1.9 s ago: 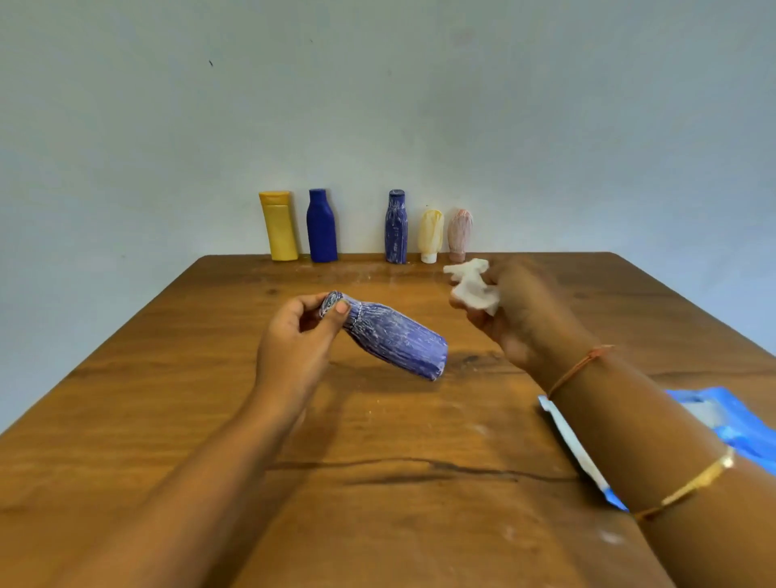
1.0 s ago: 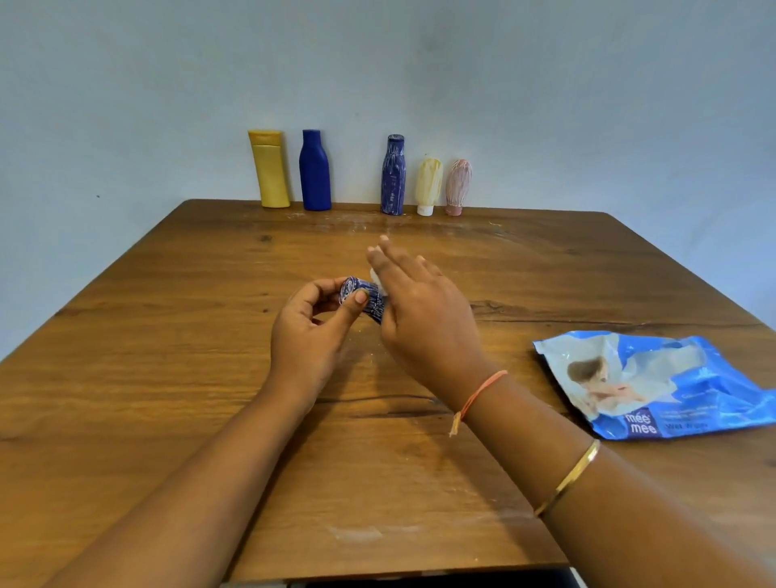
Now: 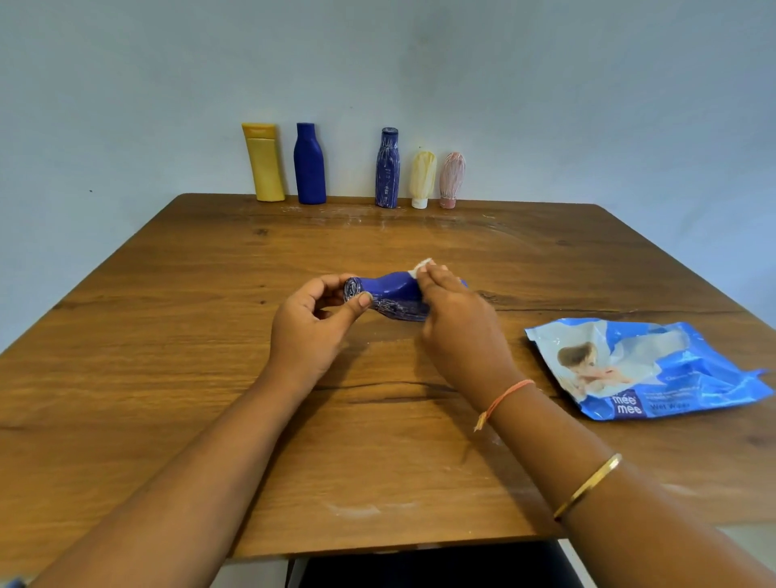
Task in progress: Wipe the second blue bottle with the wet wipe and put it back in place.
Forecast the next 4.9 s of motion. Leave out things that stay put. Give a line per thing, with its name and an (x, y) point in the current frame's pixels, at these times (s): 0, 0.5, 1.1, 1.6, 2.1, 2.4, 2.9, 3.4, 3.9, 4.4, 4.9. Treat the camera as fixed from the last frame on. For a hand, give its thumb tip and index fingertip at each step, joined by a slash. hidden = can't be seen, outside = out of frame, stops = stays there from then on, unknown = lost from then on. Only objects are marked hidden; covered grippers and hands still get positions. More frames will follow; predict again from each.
blue plastic bottle: (404, 297) (407, 305) (402, 311) (398, 311) (400, 311) (402, 312) stops
white wet wipe: (422, 268) (414, 272) (438, 278) (397, 280) (386, 284) (453, 284) (448, 286) (435, 284) (371, 286) (435, 286) (433, 299)
left hand: (368, 296)/(361, 275) (371, 311)/(365, 285) (357, 314)/(351, 297) (351, 307)/(347, 303) (348, 305)/(345, 304) (353, 304)/(350, 305) (353, 304)/(350, 309) (354, 305)/(349, 306) (356, 308)/(353, 306) (363, 323)/(360, 287) (369, 325)/(370, 291)
right hand: (431, 304)/(418, 254) (429, 308)/(412, 258) (446, 314)/(433, 264) (406, 330)/(392, 265) (400, 341)/(388, 272) (435, 332)/(445, 276) (442, 330)/(443, 278) (438, 329)/(430, 273) (392, 336)/(369, 277) (441, 326)/(426, 276) (449, 287)/(437, 276)

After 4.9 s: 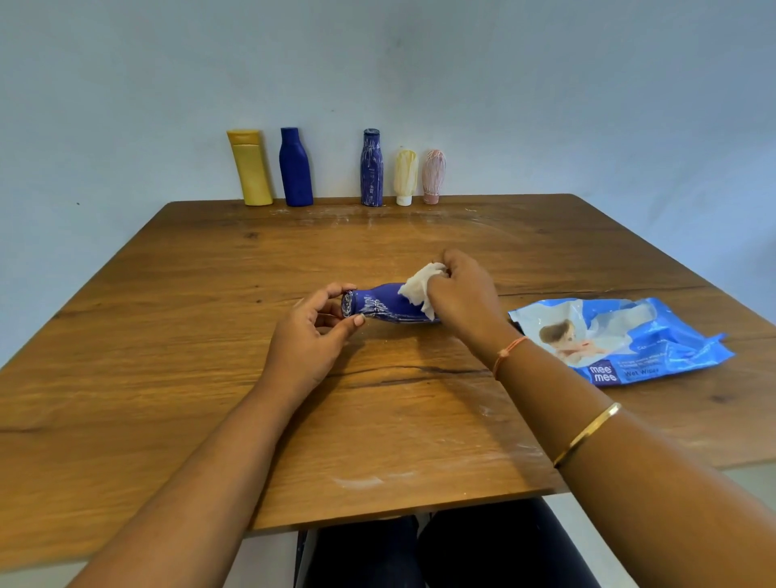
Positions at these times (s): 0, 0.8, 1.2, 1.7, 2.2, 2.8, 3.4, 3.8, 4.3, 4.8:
white wet wipe: (420, 287) (384, 287) (399, 293) (367, 294) (360, 299) (370, 303) (370, 294) (411, 285) (449, 288) (424, 291)
left hand: (361, 315)/(360, 283) (364, 318)/(359, 288) (361, 322)/(357, 291) (359, 322)/(355, 290) stops
right hand: (434, 275)/(422, 265) (384, 304)/(377, 267) (408, 313)/(394, 268) (383, 326)/(364, 272) (379, 342)/(359, 279) (386, 348)/(369, 282) (388, 349)/(370, 281) (409, 335)/(406, 272) (437, 333)/(448, 274) (420, 339)/(425, 276)

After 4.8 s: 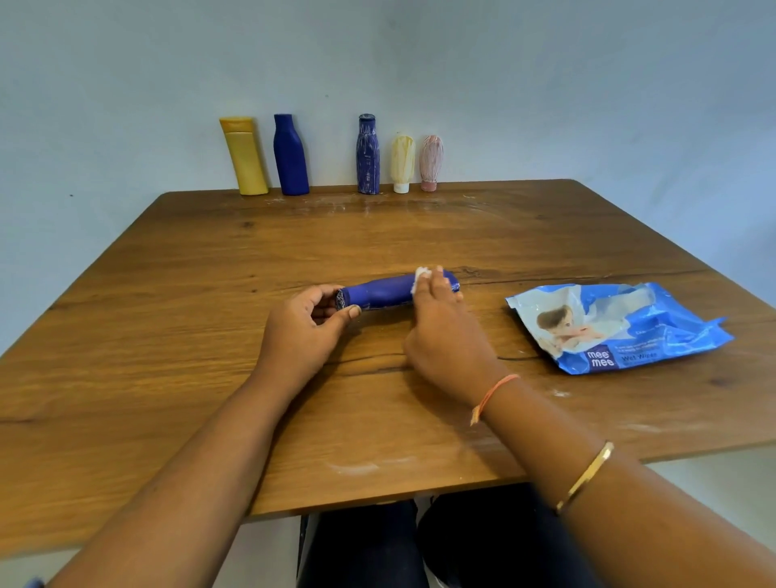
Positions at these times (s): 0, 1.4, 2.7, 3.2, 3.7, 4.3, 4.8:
white wet wipe: (420, 278) (420, 280) (450, 258) (380, 271) (344, 282) (390, 270) (439, 268)
left hand: (351, 306)/(345, 281) (355, 302)/(351, 279) (358, 314)/(361, 283) (358, 315)/(358, 285) (355, 312)/(361, 288) (359, 311)/(362, 301) (363, 310)/(366, 291)
right hand: (416, 326)/(421, 262) (418, 299)/(411, 280) (456, 288)/(447, 243) (397, 305)/(375, 251) (355, 337)/(335, 272) (400, 309)/(382, 253) (445, 301)/(438, 252)

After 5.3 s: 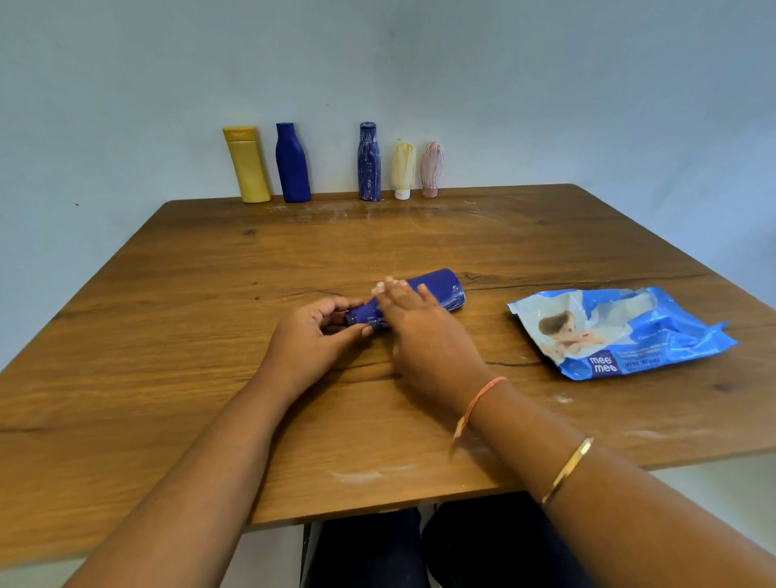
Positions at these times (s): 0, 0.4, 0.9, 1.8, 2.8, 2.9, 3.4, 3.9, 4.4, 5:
white wet wipe: (380, 289) (401, 281) (440, 273) (433, 274) (381, 288) (345, 293) (449, 274) (414, 274) (380, 286) (361, 293)
left hand: (369, 329)/(370, 300) (370, 330)/(369, 299) (368, 326)/(366, 299) (368, 329)/(365, 289) (359, 322)/(360, 293) (352, 322)/(362, 298) (362, 322)/(358, 287) (359, 316)/(357, 298) (359, 313)/(357, 297) (358, 313)/(364, 314)
right hand: (398, 328)/(375, 272) (412, 317)/(395, 263) (449, 310)/(436, 259) (437, 310)/(424, 268) (389, 325)/(373, 269) (349, 344)/(332, 283) (454, 304)/(447, 260) (425, 309)/(408, 258) (393, 318)/(373, 269) (374, 324)/(352, 275)

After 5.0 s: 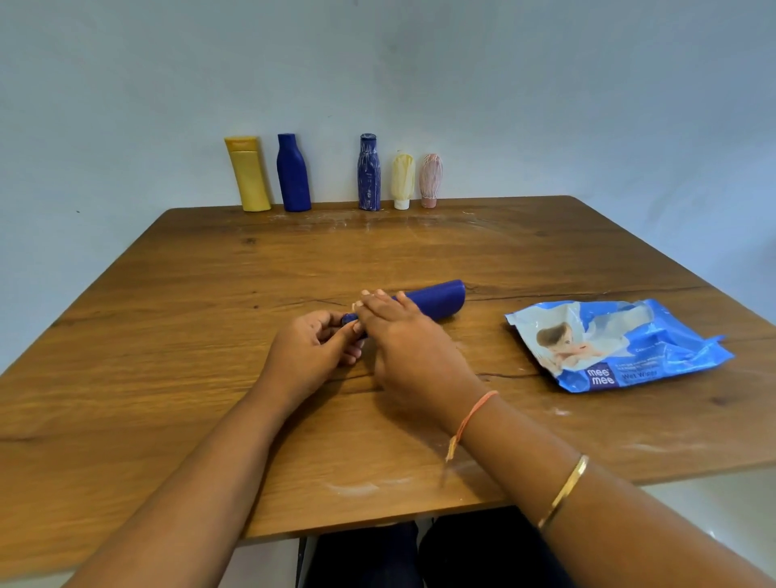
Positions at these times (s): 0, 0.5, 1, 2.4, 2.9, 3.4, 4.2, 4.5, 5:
blue plastic bottle: (410, 304) (399, 316) (406, 316) (407, 313) (409, 308) (402, 314) (401, 313) stops
white wet wipe: (359, 304) (426, 286) (345, 307) (389, 305) (355, 303) (432, 289) (432, 287) (377, 297) (430, 291)
left hand: (356, 324)/(362, 325) (352, 315)/(360, 305) (357, 332)/(358, 311) (364, 336)/(365, 307) (356, 325)/(360, 310) (362, 320)/(369, 308) (371, 335)/(365, 312) (369, 340)/(365, 303) (363, 334)/(363, 299)
right hand: (371, 335)/(351, 286) (437, 312)/(423, 268) (359, 348)/(338, 292) (401, 328)/(381, 280) (365, 346)/(346, 287) (438, 309)/(430, 260) (443, 317)/(431, 269) (388, 334)/(372, 281) (434, 319)/(427, 271)

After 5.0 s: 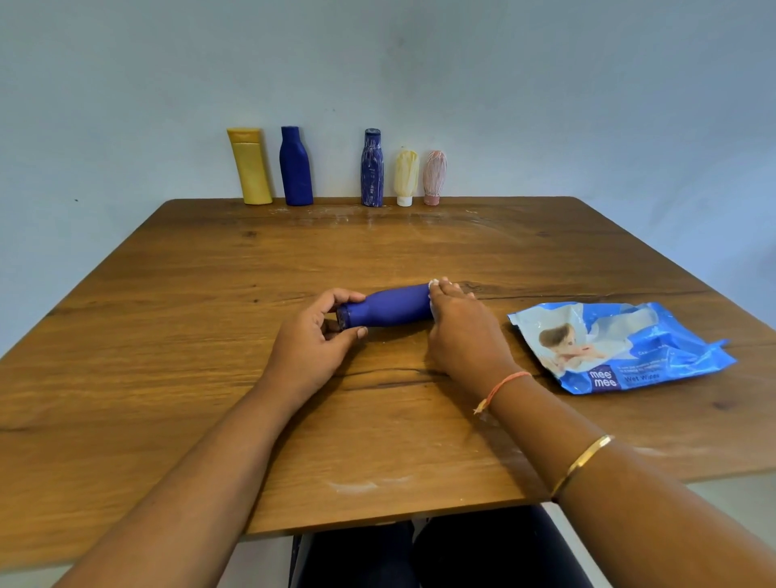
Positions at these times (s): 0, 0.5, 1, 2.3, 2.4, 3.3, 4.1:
blue plastic bottle: (398, 307) (397, 307) (396, 310) (395, 303) (393, 302) (410, 307) (417, 318)
white wet wipe: (433, 289) (414, 279) (401, 285) (445, 300) (443, 292) (417, 247) (436, 252)
left hand: (364, 330)/(366, 295) (361, 311)/(361, 310) (367, 333)/(361, 300) (365, 313)/(353, 286) (366, 307)/(355, 282) (424, 252)/(427, 216) (430, 272)/(422, 237)
right hand: (436, 317)/(430, 268) (426, 309)/(409, 260) (409, 316)/(399, 266) (450, 307)/(448, 274) (449, 302)/(443, 266) (423, 260)/(411, 215) (448, 266)/(426, 223)

